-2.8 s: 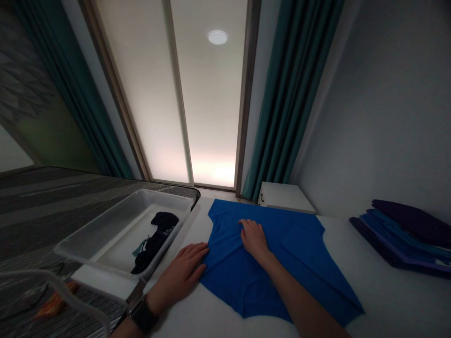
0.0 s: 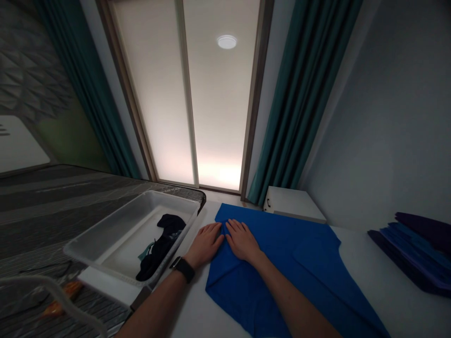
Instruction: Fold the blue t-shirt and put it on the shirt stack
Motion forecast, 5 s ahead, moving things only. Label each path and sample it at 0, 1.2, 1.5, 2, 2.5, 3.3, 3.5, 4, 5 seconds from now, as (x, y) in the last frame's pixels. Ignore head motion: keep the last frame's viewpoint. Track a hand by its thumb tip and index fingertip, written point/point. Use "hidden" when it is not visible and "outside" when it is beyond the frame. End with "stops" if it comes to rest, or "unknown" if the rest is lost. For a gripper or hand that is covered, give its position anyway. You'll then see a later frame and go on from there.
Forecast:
left hand: (222, 235)/(223, 225) (219, 218)/(219, 220) (218, 218)/(219, 220) (218, 218)/(219, 220) (220, 222)/(220, 219) (222, 228)/(224, 220) (222, 229)/(225, 221) (223, 230)/(226, 224) (253, 259)/(254, 239)
right hand: (227, 234)/(226, 224) (227, 235)/(225, 223) (225, 231)/(223, 219) (223, 232)/(223, 220) (224, 233)/(224, 220) (241, 229)/(242, 230) (242, 227)/(242, 228) (246, 228)/(243, 226) (268, 251)/(265, 240)

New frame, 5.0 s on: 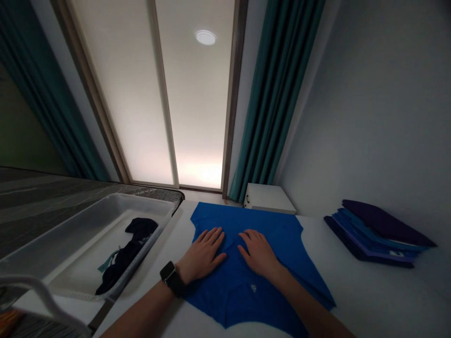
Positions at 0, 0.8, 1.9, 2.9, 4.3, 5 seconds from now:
blue t-shirt: (248, 258) (250, 261) (249, 273) (247, 268) stops
left hand: (226, 255)/(228, 235) (221, 278)/(228, 250) (215, 284)/(223, 256) (210, 223)/(208, 213) (206, 233)/(205, 221) (200, 227)/(201, 220)

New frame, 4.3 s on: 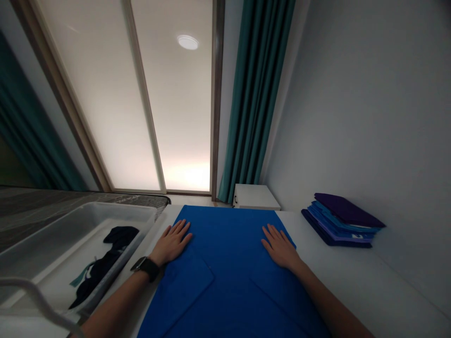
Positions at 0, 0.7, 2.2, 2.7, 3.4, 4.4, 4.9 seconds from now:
blue t-shirt: (232, 270) (229, 267) (225, 265) (229, 263) (232, 257) stops
left hand: (190, 235)/(190, 224) (183, 230)/(185, 224) (176, 228)/(182, 225) (180, 221)/(185, 218) (185, 206)/(187, 207) (199, 226)/(200, 230) (186, 206)/(187, 205)

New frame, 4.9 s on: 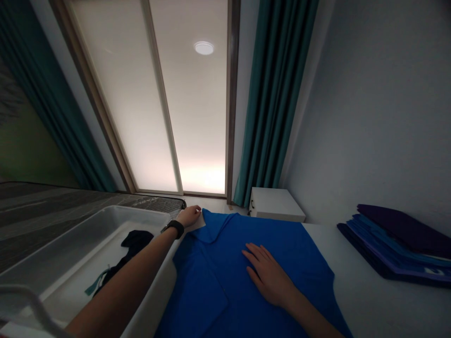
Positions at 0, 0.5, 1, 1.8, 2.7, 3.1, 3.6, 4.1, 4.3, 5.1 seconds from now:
left hand: (200, 212)/(201, 210) (206, 209)/(205, 210) (223, 232)/(226, 229) (225, 236)/(230, 232) (226, 237)/(229, 235) (225, 236)/(229, 235) (226, 236)/(229, 235) (226, 237)/(229, 235) (226, 236)/(229, 234) (216, 224)/(220, 219)
right hand: (246, 267)/(241, 252) (247, 267)/(241, 252) (247, 267)/(241, 251) (251, 261)/(245, 245) (299, 220)/(296, 223) (301, 218)/(299, 223) (301, 219)/(299, 224) (287, 245)/(287, 251) (298, 229)/(293, 228) (298, 216)/(296, 218)

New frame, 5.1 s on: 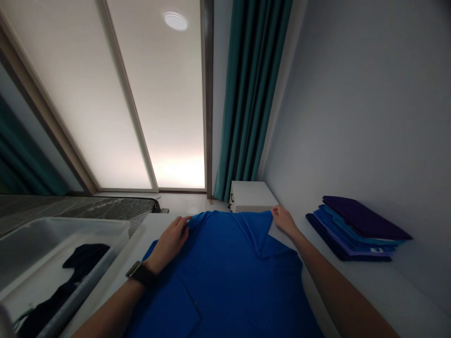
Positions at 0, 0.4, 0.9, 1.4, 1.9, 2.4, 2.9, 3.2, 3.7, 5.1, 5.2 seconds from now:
blue t-shirt: (227, 273) (226, 275) (224, 276) (224, 273) (223, 271) (223, 271) (223, 264) (223, 261) (223, 250) stops
left hand: (188, 229)/(193, 223) (187, 229)/(190, 226) (189, 233)/(189, 229) (183, 231)/(184, 231) (190, 232)/(189, 228) (189, 233)/(190, 229) (189, 232)/(191, 227) (176, 222)/(178, 215) (165, 193)/(167, 191) (170, 180)/(169, 183) (170, 183)/(167, 187)
right hand: (273, 210)/(271, 212) (262, 215)/(259, 212) (252, 235)/(244, 224) (254, 234)/(246, 223) (255, 231)/(254, 219) (256, 234)/(252, 225) (257, 233)/(252, 223) (266, 224)/(258, 223) (277, 194)/(273, 192) (277, 189)/(277, 187) (278, 192)/(276, 190)

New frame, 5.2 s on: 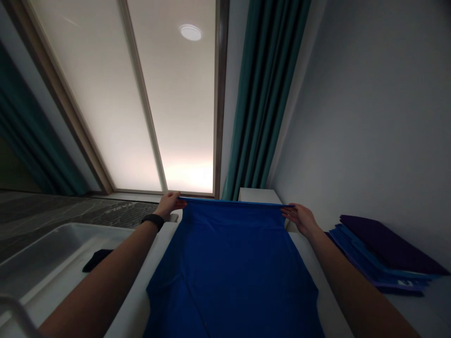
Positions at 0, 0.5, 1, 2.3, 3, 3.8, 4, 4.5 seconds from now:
blue t-shirt: (235, 270) (234, 284) (234, 287) (234, 290) (233, 301) stops
left hand: (182, 193)/(180, 197) (185, 211)/(186, 212) (173, 235)/(175, 236) (191, 254)/(191, 240) (195, 280)/(197, 256) (182, 263)/(184, 249) (174, 263)/(177, 252) (163, 257)/(170, 253)
right hand: (291, 207)/(289, 205) (284, 223)/(281, 220) (294, 245)/(291, 242) (275, 256)/(274, 244) (260, 282)/(263, 258) (240, 283)/(240, 258) (227, 286)/(227, 262) (214, 277)/(212, 262)

